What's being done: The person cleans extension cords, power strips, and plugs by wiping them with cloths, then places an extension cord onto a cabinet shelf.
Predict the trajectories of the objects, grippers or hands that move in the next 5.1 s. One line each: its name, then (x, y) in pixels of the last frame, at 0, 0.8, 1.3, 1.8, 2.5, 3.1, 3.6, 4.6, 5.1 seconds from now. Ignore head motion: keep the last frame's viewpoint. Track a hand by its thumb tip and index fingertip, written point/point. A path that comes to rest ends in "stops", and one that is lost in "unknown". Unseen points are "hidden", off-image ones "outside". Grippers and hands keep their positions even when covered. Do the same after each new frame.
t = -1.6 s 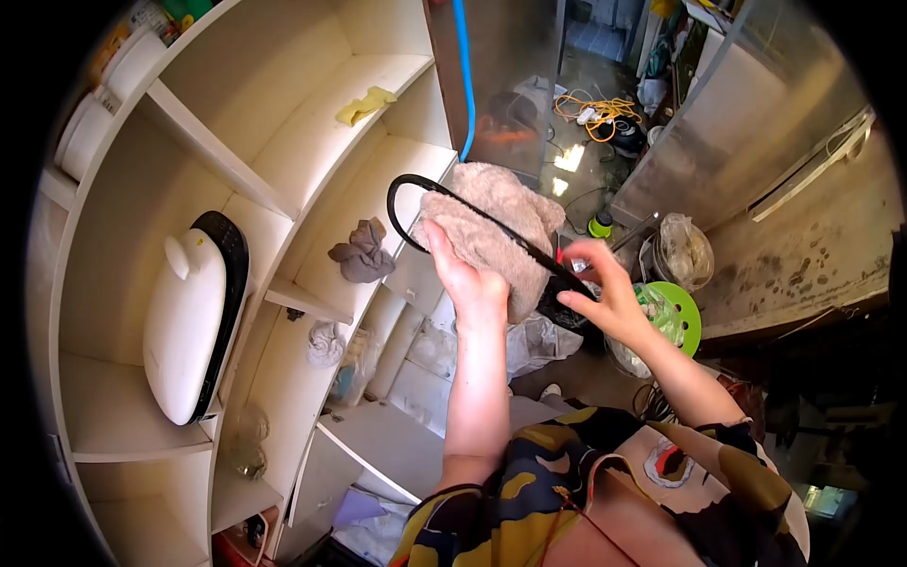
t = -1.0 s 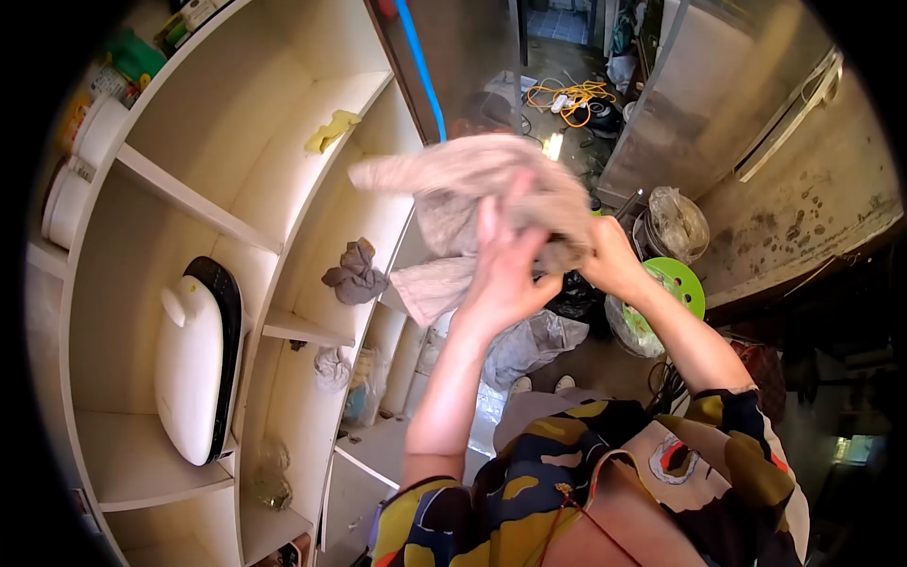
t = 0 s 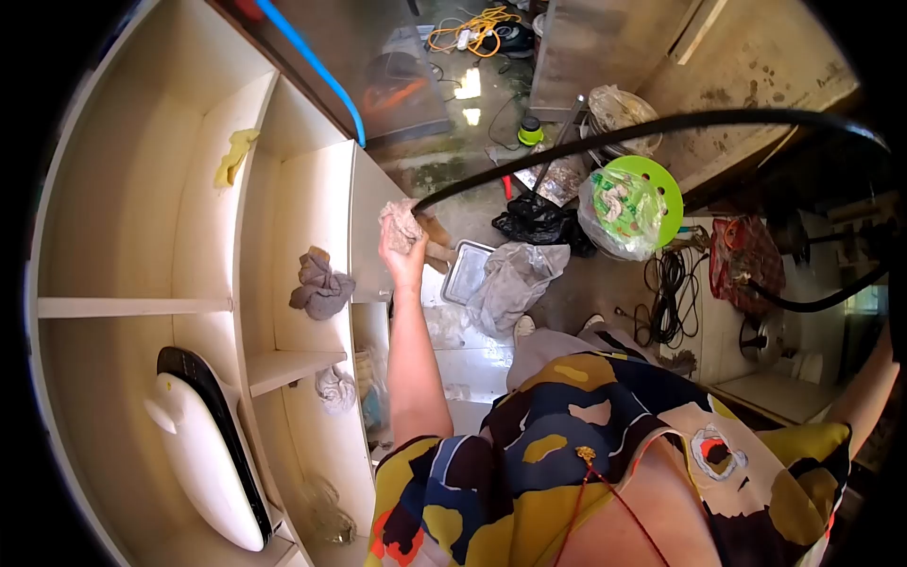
black rubber hose: (680, 122) outside hidden hidden (867, 304) (893, 268) (797, 240) hidden hidden
beige fluffy towel: (408, 230) (617, 91) hidden hidden (509, 245) (561, 228) (552, 258) (458, 197) (545, 144)
left hand: (421, 228)/(395, 211) (613, 72)/(602, 37) unknown

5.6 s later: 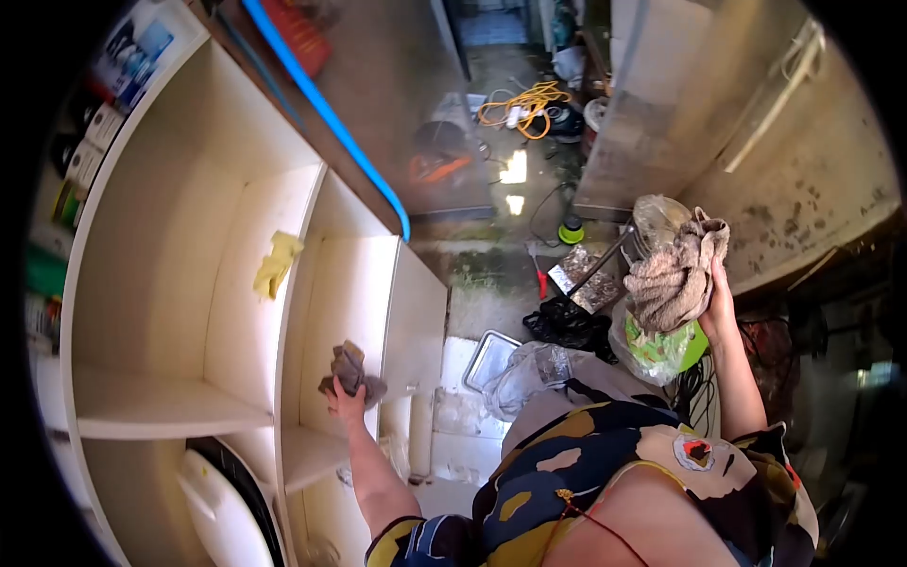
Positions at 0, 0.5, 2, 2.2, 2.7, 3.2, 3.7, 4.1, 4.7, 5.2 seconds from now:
beige fluffy towel: (677, 275) (697, 286) (604, 53) (606, 15) outside outside stops
gray cleaning cloth: (350, 374) (359, 378) (505, 23) (497, 23) (480, 30) (450, 32) (474, 30) (460, 44) (456, 59) (462, 89)
left hand: (365, 389)/(333, 376) (377, 394)/(352, 380) (492, 19)/(492, 15) (490, 22)/(488, 17) (480, 31)/(468, 32) (451, 31)/(437, 37) (472, 33)/(457, 28) (440, 51)/(444, 52) (464, 52)/(453, 54) (469, 89)/(462, 91)
right hand: (714, 257)/(695, 246) (734, 268)/(716, 257) (603, 32)/(606, 34) outside outside outside (477, 27)/(473, 38) (473, 33)/(463, 40) (468, 51)/(466, 59) (513, 102)/(514, 107)

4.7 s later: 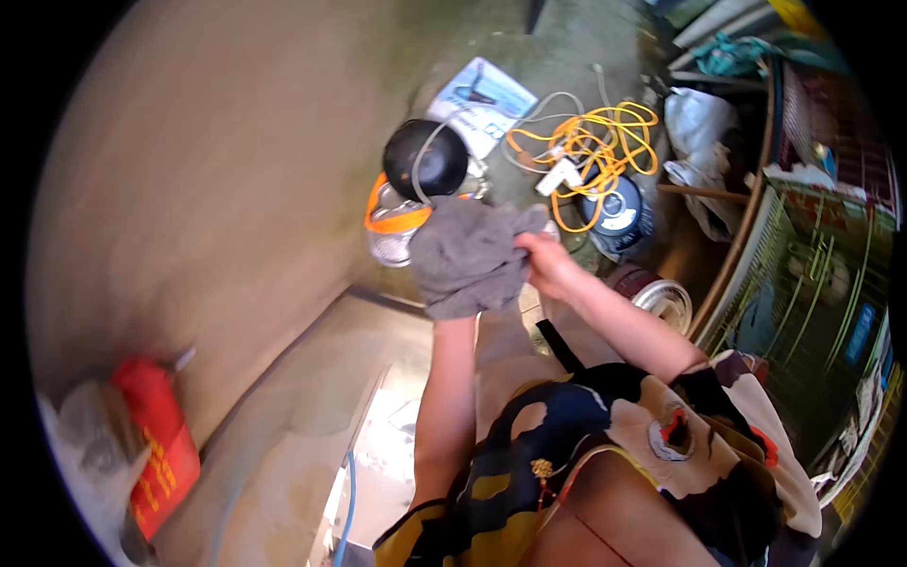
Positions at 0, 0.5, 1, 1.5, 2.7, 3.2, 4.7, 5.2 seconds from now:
gray cleaning cloth: (472, 257) (466, 258) (465, 265) (471, 241) (650, 325) (722, 343) (602, 279) (491, 201)
white power strip with gray cord: (554, 177) (554, 177) (554, 181) (565, 165) (654, 117) (710, 154) (636, 195) (596, 298)
left hand: (498, 253)/(475, 217) (482, 250)/(469, 234) (471, 263)/(461, 259) (478, 238)/(468, 233) (667, 280)/(661, 209) (713, 307)/(749, 273) (593, 236)/(568, 186) (484, 153)/(478, 107)
right hand: (512, 239)/(500, 234) (560, 220)/(558, 221) (550, 186)/(555, 192) (566, 166)/(561, 164) (706, 171)/(635, 143) (760, 252)/(705, 210) (656, 289)/(665, 222) (646, 373)/(627, 275)

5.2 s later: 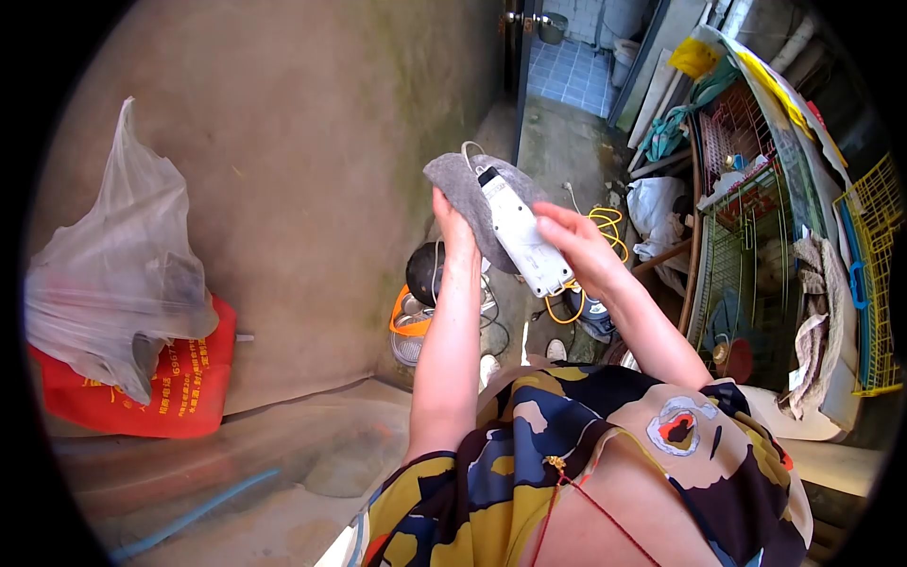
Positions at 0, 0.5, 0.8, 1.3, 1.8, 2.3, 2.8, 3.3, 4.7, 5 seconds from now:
gray cleaning cloth: (468, 198) (470, 209) (487, 215) (551, 229) (532, 229) (458, 190) (495, 197) (458, 202) (519, 234) (481, 256)
white power strip with gray cord: (522, 232) (528, 226) (533, 215) (526, 171) (509, 175) (529, 245) (544, 266) (572, 233) (569, 107) (601, 100)
left hand: (462, 174)/(460, 164) (461, 187)/(447, 171) (492, 213)/(486, 194) (535, 233)/(535, 211) (526, 226)/(508, 213) (439, 166)/(463, 155) (480, 187)/(478, 171) (457, 198)/(451, 177) (519, 222)/(512, 197) (478, 255)/(470, 230)
right hand: (538, 227)/(528, 211) (557, 215)/(521, 208) (549, 207)/(530, 197) (546, 195)/(531, 189) (541, 208)/(533, 186) (558, 246)/(538, 231) (537, 239)/(518, 235) (572, 213)/(550, 225) (554, 124)/(540, 122) (585, 107)/(575, 101)

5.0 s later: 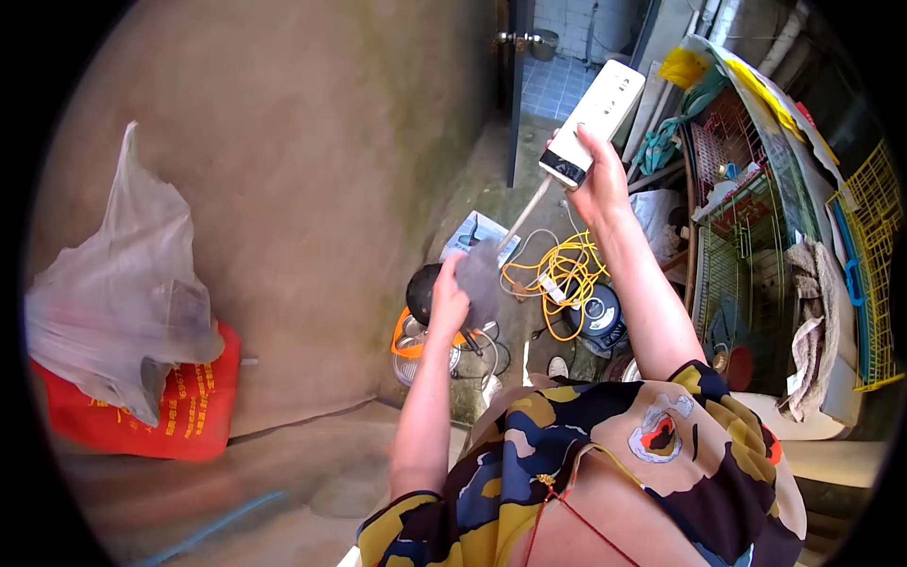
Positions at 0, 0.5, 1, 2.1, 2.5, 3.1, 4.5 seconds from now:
gray cleaning cloth: (480, 279) (498, 213) (467, 234) (511, 228) (491, 245) (492, 276) (489, 276)
white power strip with gray cord: (592, 122) (568, 141) (568, 151) (557, 139) (623, 97) (634, 46) (442, 177)
left hand: (477, 279)/(468, 255) (497, 178)/(491, 162) (507, 193)/(503, 190) (493, 232)/(490, 207) (491, 244)/(481, 228) (489, 263)/(488, 236) (483, 271)/(480, 256)
right hand: (577, 131)/(568, 124) (554, 149)/(541, 140) (559, 154)/(543, 147) (539, 132)/(531, 135) (607, 83)/(589, 89) (657, 50)/(600, 38) (610, 44)/(601, 62)

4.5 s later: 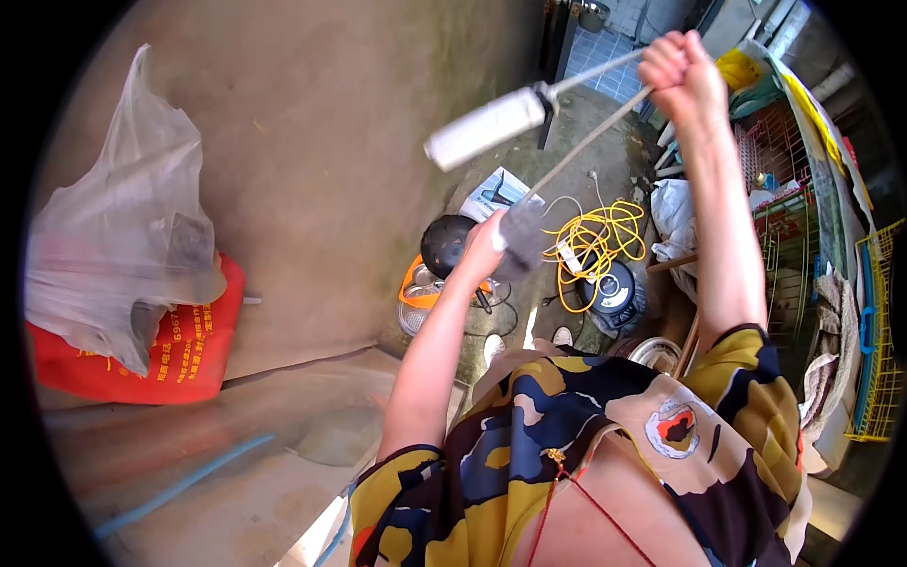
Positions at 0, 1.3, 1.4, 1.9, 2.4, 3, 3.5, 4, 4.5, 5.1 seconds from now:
gray cleaning cloth: (520, 238) (575, 154) (543, 179) (483, 221) (484, 193) (540, 123) (522, 189) (554, 181) (644, 118) (549, 143)
white power strip with gray cord: (489, 126) (583, 78) (578, 56) (686, 154) (588, 246) (653, 202) (569, 262) (603, 218) (623, 203) (595, 232)
left hand: (514, 231)/(513, 215) (564, 156)/(562, 134) (537, 181)/(532, 165) (483, 207)/(483, 199) (484, 180)/(490, 159) (544, 89)/(556, 74) (515, 188)/(512, 172) (545, 164)/(551, 154) (651, 87)/(650, 76) (545, 122)/(555, 124)
right hand: (690, 29)/(680, 43) outside/(644, 20) outside (674, 13)/(655, 7) (623, 129)/(612, 123) (640, 87)/(600, 121) outside (711, 34)/(699, 45) (681, 62)/(674, 63) (770, 65)/(764, 70)

